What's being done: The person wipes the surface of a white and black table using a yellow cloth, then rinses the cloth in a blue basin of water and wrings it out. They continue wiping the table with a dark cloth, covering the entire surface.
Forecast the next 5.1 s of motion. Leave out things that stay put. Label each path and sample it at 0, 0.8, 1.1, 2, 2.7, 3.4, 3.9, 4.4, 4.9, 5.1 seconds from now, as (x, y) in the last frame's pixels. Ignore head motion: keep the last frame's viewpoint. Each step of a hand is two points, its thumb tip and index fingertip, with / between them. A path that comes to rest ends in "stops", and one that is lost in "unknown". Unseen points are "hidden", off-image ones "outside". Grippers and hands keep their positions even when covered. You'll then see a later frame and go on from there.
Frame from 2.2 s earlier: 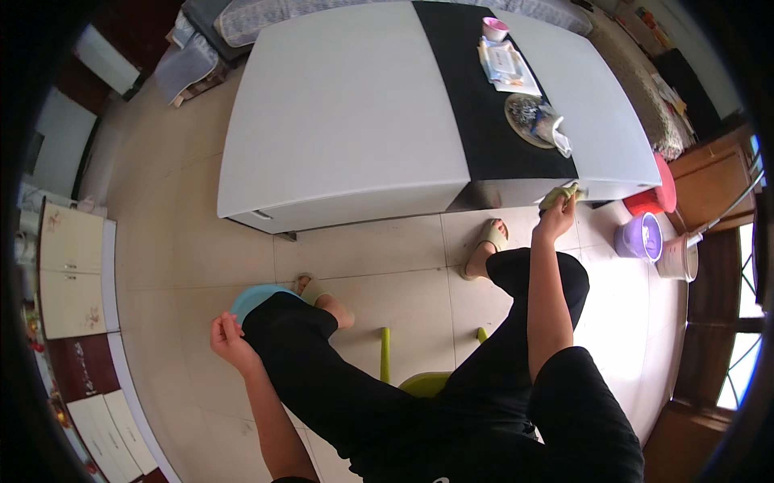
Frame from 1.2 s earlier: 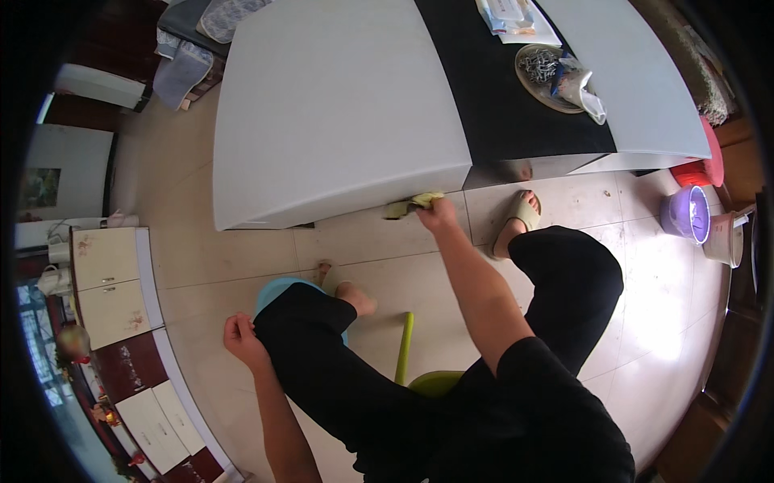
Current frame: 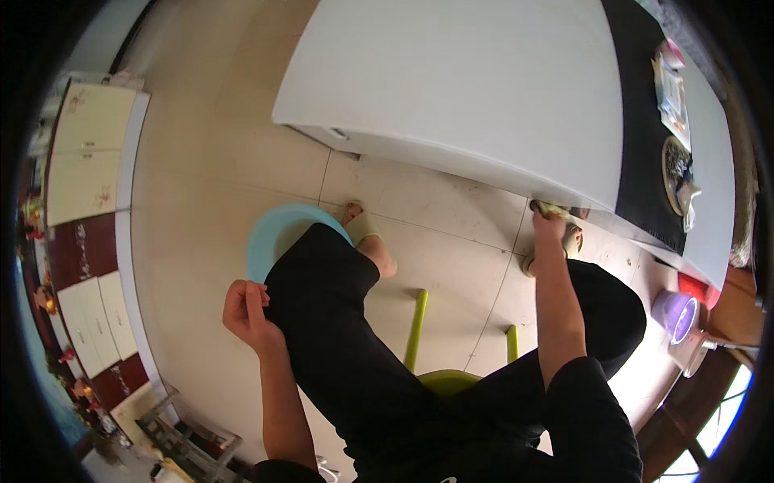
yellow cloth with dark backing: (550, 209) (341, 154) (451, 150) (466, 152) (463, 145) (364, 217) (548, 119) (573, 153) (537, 160) (618, 206)
left hand: (250, 283)/(261, 292) (236, 291)/(247, 300) (242, 288)/(251, 293) (251, 283)/(260, 290) (252, 285)/(260, 291) (258, 275)/(266, 283) (268, 271)/(273, 284) (276, 265)/(283, 275) (270, 266)/(279, 278) (266, 266)/(276, 278)
right hand: (553, 206)/(548, 197) (367, 156)/(360, 148) (490, 164)/(476, 149) (503, 163)/(496, 150) (477, 152)/(472, 142) (418, 204)/(372, 169) (534, 162)/(518, 130) (562, 186)/(552, 173) (506, 167)/(505, 160) (601, 208)/(606, 199)

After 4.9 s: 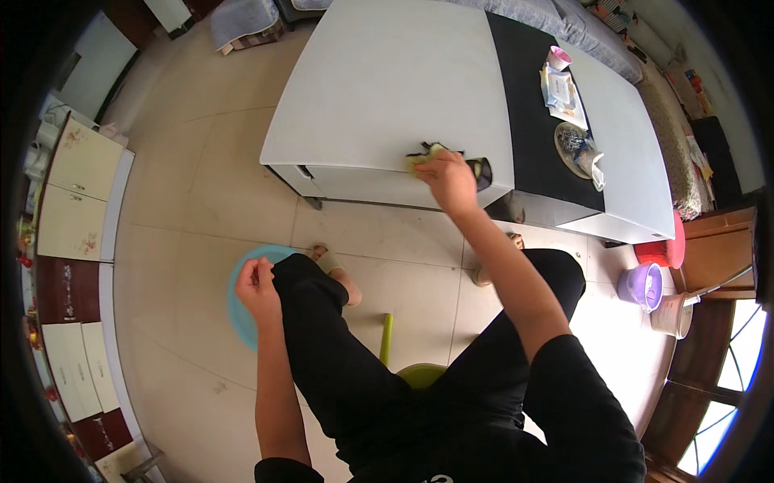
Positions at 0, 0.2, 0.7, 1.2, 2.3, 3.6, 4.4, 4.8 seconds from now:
yellow cloth with dark backing: (445, 165) (521, 184) (508, 201) (353, 152) (356, 162) (436, 173) (511, 190) (345, 147)
left hand: (261, 257)/(267, 270) (258, 260)/(265, 271) (257, 261)/(263, 270) (254, 265)/(260, 272) (249, 269)/(257, 276) (372, 257)/(372, 240) (297, 300)/(296, 290) (290, 307)/(289, 298)
right hand: (424, 175)/(422, 170) (508, 190)/(510, 183) (505, 180)/(511, 174) (344, 167)/(344, 148) (357, 167)/(339, 153) (449, 187)/(436, 167) (510, 196)/(514, 171) (347, 173)/(340, 147)

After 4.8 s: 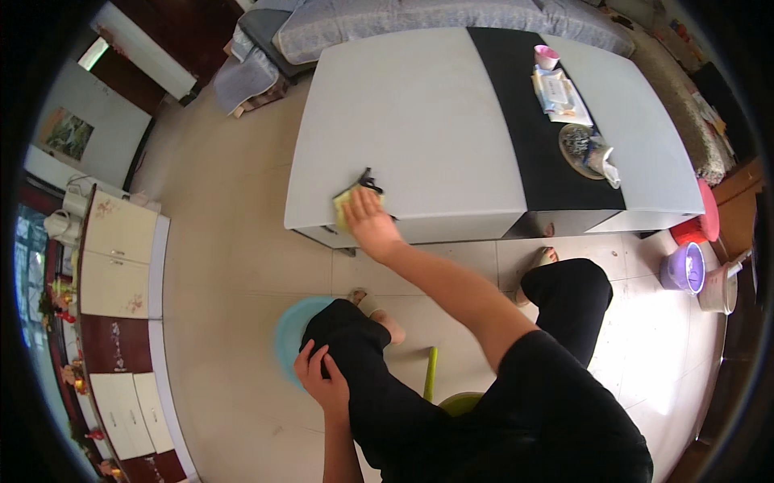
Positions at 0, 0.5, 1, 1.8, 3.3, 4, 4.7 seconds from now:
yellow cloth with dark backing: (357, 200) (521, 195) (405, 169) (500, 153) (457, 128) (518, 120) (505, 103)
left hand: (326, 355)/(325, 347) (332, 351)/(331, 344) (336, 338)/(337, 332) (364, 259)/(365, 253) (388, 158)/(390, 152) (378, 158)/(380, 153) (378, 152)/(381, 146)
right hand: (364, 225)/(352, 201) (517, 193)/(511, 167) (406, 179)/(397, 164) (487, 156)/(485, 147) (460, 137)/(452, 117) (505, 127)/(504, 109) (489, 105)/(487, 93)

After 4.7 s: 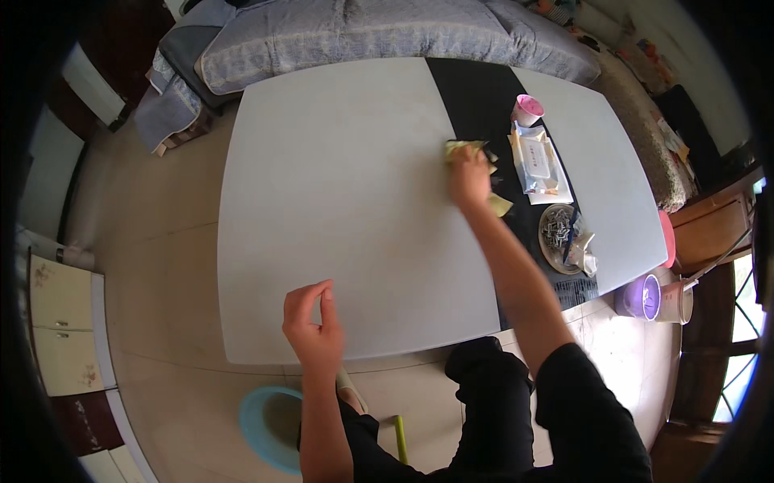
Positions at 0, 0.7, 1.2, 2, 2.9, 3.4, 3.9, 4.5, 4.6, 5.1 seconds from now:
yellow cloth with dark backing: (474, 170) (420, 227) (438, 222) (436, 239) (464, 146) (449, 266) (474, 220) (466, 211) (462, 183) (430, 171)
right hand: (454, 173)/(451, 155) (417, 250)/(393, 232) (435, 240)/(414, 217) (428, 259)/(420, 235) (451, 145)/(455, 135) (453, 294)/(436, 267) (469, 235)/(462, 216) (467, 231)/(453, 211) (458, 195)/(447, 176) (424, 181)/(410, 164)

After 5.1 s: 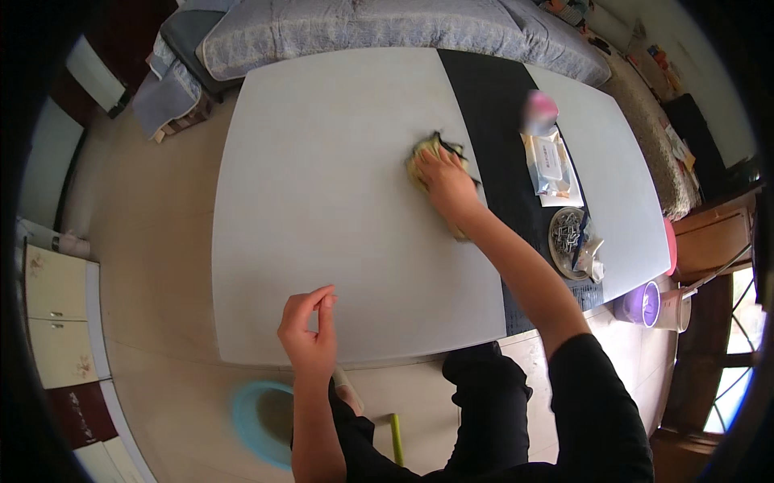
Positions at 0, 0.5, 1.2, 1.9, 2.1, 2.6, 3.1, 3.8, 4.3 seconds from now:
yellow cloth with dark backing: (438, 168) (431, 176) (451, 169) (468, 214) (502, 262) (445, 213) (427, 173) (357, 220) (307, 180)
left hand: (325, 297)/(328, 289) (322, 303)/(325, 296) (331, 308)/(333, 302) (328, 308)/(329, 299) (320, 316)/(321, 307) (333, 309)/(335, 301) (341, 302)/(342, 294) (314, 325)/(316, 316) (292, 334)/(295, 326)
right hand: (431, 178)/(416, 160) (420, 170)/(410, 153) (436, 152)/(440, 135) (459, 203)/(459, 186) (492, 258)/(496, 229) (435, 222)/(423, 196) (418, 175)/(407, 153) (353, 220)/(335, 197) (300, 176)/(294, 154)

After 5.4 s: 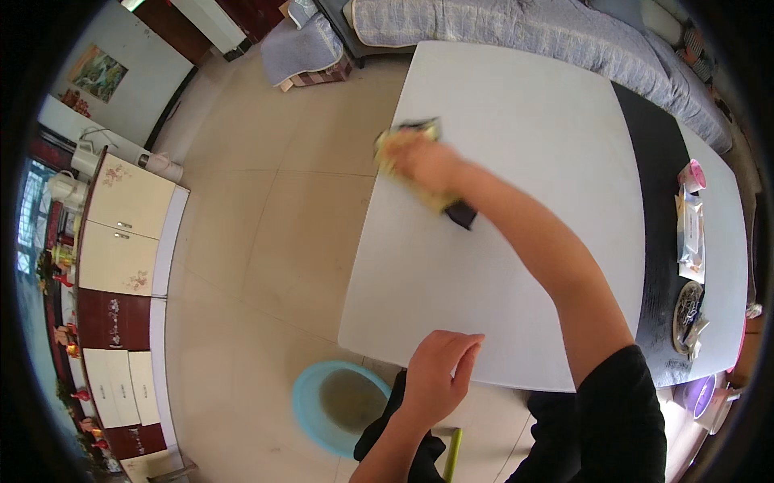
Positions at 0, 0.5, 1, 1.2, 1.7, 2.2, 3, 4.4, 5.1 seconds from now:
yellow cloth with dark backing: (417, 165) (445, 152) (466, 138) (439, 149) (405, 206) (435, 190) (453, 182) (649, 286) (641, 337)
left hand: (475, 348)/(480, 339) (482, 349)/(490, 342) (514, 342)/(519, 333) (509, 345)/(516, 335) (512, 356)/(518, 349) (525, 370)/(531, 363) (514, 379)/(517, 377) (503, 377)/(504, 378) (465, 388)/(466, 387)
right hand: (408, 173)/(395, 163) (439, 160)/(433, 150) (458, 144)/(456, 139) (437, 168)/(419, 154) (415, 230)/(387, 215) (434, 203)/(422, 188) (450, 190)/(436, 165) (636, 285)/(646, 264) (638, 338)/(645, 318)

